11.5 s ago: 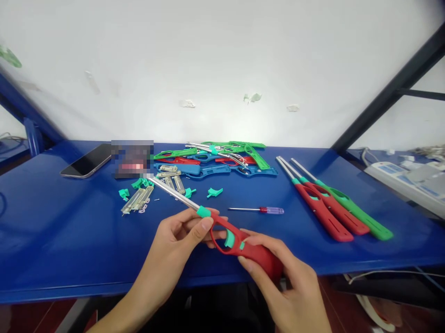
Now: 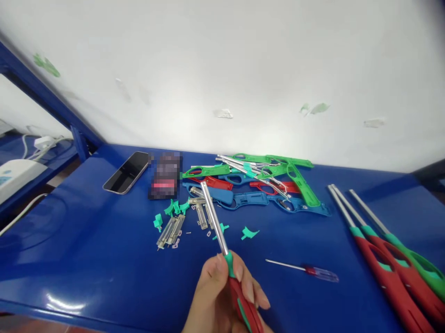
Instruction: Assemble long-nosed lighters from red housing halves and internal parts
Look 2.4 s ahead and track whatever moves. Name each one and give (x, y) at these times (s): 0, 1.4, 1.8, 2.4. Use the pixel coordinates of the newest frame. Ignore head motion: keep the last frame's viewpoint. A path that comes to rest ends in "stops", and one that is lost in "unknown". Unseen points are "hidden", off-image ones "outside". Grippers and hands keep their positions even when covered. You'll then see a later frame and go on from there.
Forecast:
red long-nosed lighter: (235, 283) hidden (227, 259) (233, 261)

